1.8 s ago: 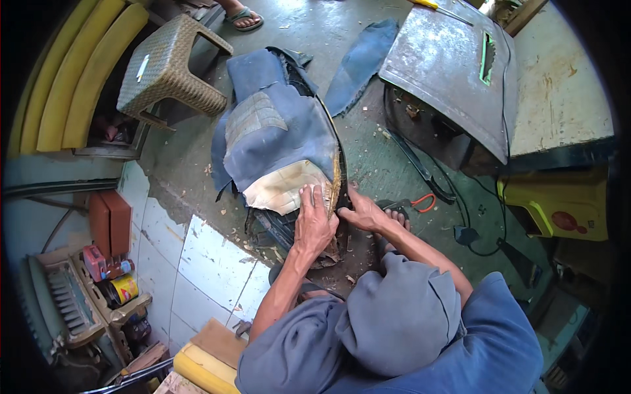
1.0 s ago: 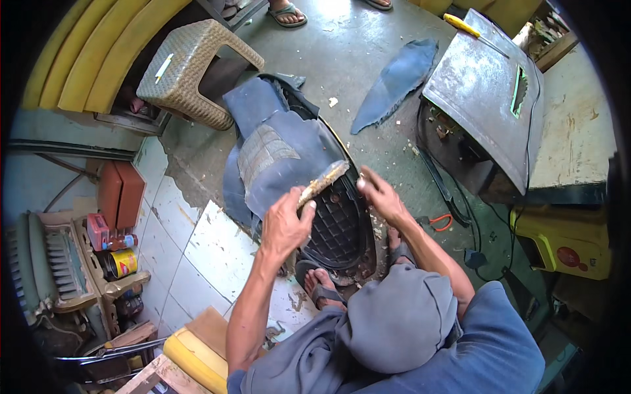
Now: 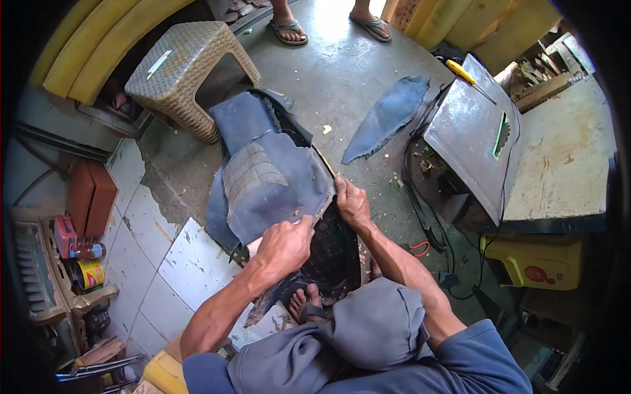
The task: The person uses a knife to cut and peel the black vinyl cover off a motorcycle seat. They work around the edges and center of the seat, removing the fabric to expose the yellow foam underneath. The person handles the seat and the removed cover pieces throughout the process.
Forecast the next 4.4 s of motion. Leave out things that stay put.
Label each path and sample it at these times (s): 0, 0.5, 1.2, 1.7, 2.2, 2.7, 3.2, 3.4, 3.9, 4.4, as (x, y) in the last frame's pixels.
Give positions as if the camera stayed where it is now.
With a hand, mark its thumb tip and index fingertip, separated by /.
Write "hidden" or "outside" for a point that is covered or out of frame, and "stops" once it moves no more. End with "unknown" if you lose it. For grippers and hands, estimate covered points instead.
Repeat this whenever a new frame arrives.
motorcycle seat with blue vinyl cover: (291, 197) (287, 200) (285, 199) (272, 207) stops
worn cover piece with cream and gray patches: (281, 195) (273, 200) (284, 197) (260, 222) stops
orange-handled cutting tool: (418, 249) (418, 249) (395, 227) (377, 212) (340, 202) (343, 204) (341, 205) (339, 207) (343, 214) (340, 216)
left hand: (311, 234)/(302, 228) (291, 242)/(281, 230) (271, 227)/(249, 217) (224, 231)/(210, 217) (226, 231)/(207, 226) (226, 227)/(208, 222) stops
right hand: (338, 179)/(336, 179) (336, 181)/(332, 180) (408, 234)/(412, 223) (374, 224)/(369, 206) (348, 211)/(353, 204) (351, 211)/(347, 208) (352, 213)/(347, 208) (347, 218)/(350, 215) (353, 222)/(350, 217) (350, 223)/(345, 219)

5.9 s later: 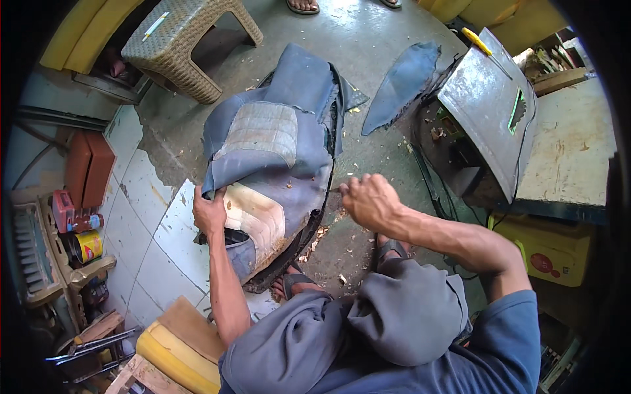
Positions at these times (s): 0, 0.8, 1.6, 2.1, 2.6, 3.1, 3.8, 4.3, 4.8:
orange-handled cutting tool: (340, 190) (334, 195) (329, 196) (326, 197) (320, 197) (326, 204) (328, 212) (333, 216) (328, 210)
right hand: (349, 202)/(348, 191) (344, 206)/(342, 198) (346, 213)/(342, 203) (349, 210)/(352, 209) (345, 212)/(331, 198) (349, 219)/(353, 216) (351, 221)/(349, 212) (349, 217)/(351, 211) (349, 214)/(347, 213)

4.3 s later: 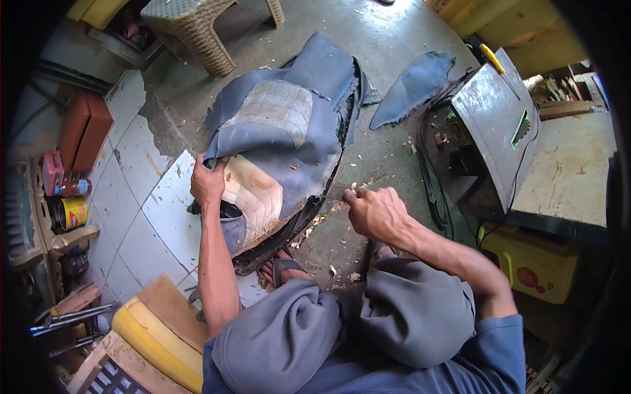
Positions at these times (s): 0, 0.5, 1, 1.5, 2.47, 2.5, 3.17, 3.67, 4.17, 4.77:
motorcycle seat with blue vinyl cover: (279, 155) (283, 155) (286, 153) (288, 155) (280, 150) (278, 150) (271, 164) (256, 178) (253, 181) (238, 197)
worn cover piece with cream and gray patches: (264, 163) (267, 161) (269, 159) (273, 162) (262, 165) (259, 165) (255, 143) (336, 68) (425, 67) (523, 89)
orange-handled cutting tool: (342, 200) (339, 195) (338, 200) (334, 203) (404, 195) stops
left hand: (228, 155)/(209, 154) (230, 155)/(210, 155) (231, 151)/(212, 150) (231, 159)/(210, 156) (308, 237)/(308, 225) (308, 236)/(309, 224) (303, 209)/(295, 180) (276, 237)/(277, 213) (239, 261)/(234, 234) (235, 138)/(225, 136)
right hand: (352, 207)/(353, 202) (352, 204)/(349, 204) (346, 204)/(348, 207) (347, 218)/(351, 214) (306, 193)/(296, 179) (307, 190)/(298, 177) (299, 151)/(299, 149) (369, 121)/(363, 137) unknown

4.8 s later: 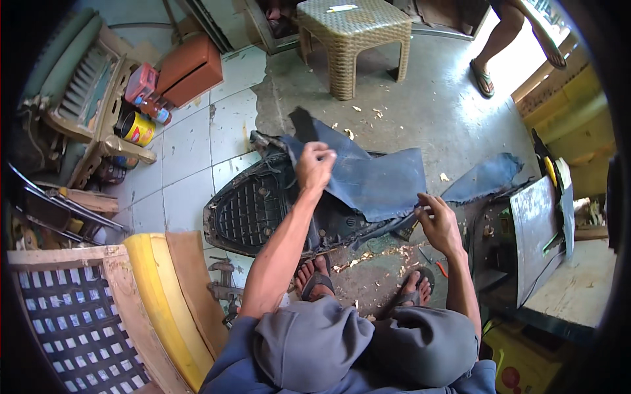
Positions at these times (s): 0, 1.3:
motorcycle seat with blue vinyl cover: (315, 202) (339, 194)
left hand: (339, 153)/(330, 148) (369, 164)/(369, 158)
right hand: (420, 212)/(421, 195) (414, 217)/(408, 220)

